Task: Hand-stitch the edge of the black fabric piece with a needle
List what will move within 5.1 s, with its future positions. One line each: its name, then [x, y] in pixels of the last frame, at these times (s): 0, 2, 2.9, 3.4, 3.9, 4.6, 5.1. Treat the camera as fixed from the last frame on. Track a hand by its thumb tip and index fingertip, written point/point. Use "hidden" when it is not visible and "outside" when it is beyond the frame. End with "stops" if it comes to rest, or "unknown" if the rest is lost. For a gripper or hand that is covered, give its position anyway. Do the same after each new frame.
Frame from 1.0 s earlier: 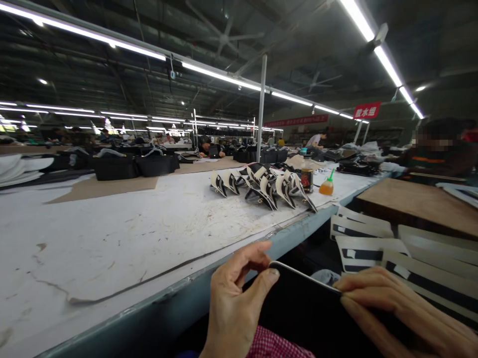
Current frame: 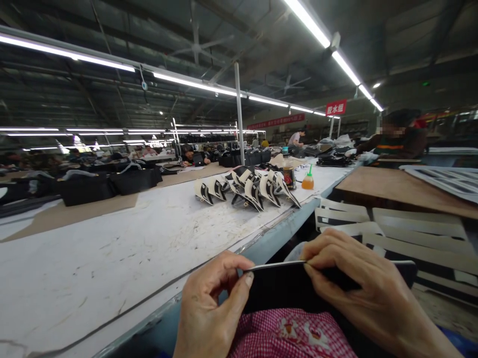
black fabric panel with cream backing: [299, 290] [281, 280] [324, 317] [341, 325] [330, 322] [328, 321] [322, 313]
left hand: [248, 272]/[256, 275] [260, 265]/[271, 270] [260, 290]/[281, 302] unknown
right hand: [312, 258]/[314, 280] [304, 275]/[291, 269] [328, 270]/[348, 284] [341, 285]/[361, 293] [331, 275]/[355, 289] [330, 277]/[361, 293] [317, 270]/[341, 286]

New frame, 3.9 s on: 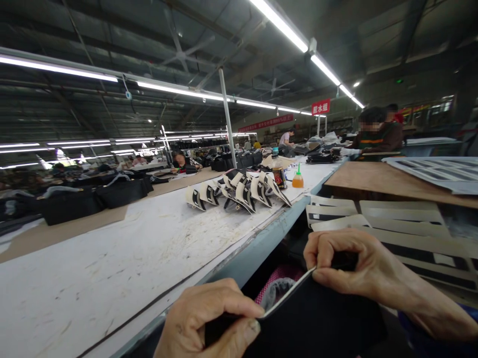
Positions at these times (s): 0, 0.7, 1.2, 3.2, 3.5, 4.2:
black fabric panel with cream backing: [306, 318] [303, 317] [300, 310] [308, 298] [311, 296] [315, 303]
left hand: [248, 311]/[267, 321] [258, 305]/[281, 299] [285, 282]/[308, 281] unknown
right hand: [309, 272]/[331, 283] [308, 274]/[334, 287] [297, 268]/[318, 281] [309, 254]/[321, 267] [309, 249]/[323, 264] [312, 261]/[322, 276]

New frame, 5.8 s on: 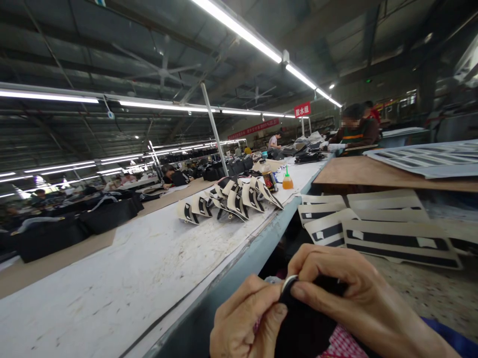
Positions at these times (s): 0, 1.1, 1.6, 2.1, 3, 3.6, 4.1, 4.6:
black fabric panel with cream backing: [302, 323] [293, 326] [311, 308] [273, 309] [284, 322] [429, 301] hidden hidden
left hand: [283, 302]/[290, 292] [268, 290]/[280, 296] [268, 311]/[271, 306] [228, 289]/[229, 299] [269, 284]/[274, 304] unknown
right hand: [287, 283]/[312, 310] [270, 304]/[265, 292] [322, 262]/[327, 275] [313, 273]/[310, 272] [269, 293]/[285, 306] outside [376, 237]/[368, 235] [305, 255]/[306, 253]

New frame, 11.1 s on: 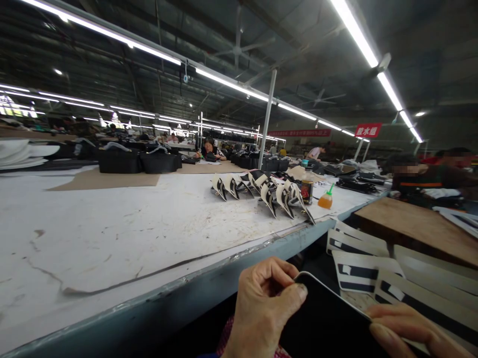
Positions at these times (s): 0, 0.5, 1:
black fabric panel with cream backing: [329, 323] [335, 326] [339, 328]
left hand: [306, 290]/[293, 298] [314, 282]/[315, 278] [309, 274]/[312, 292]

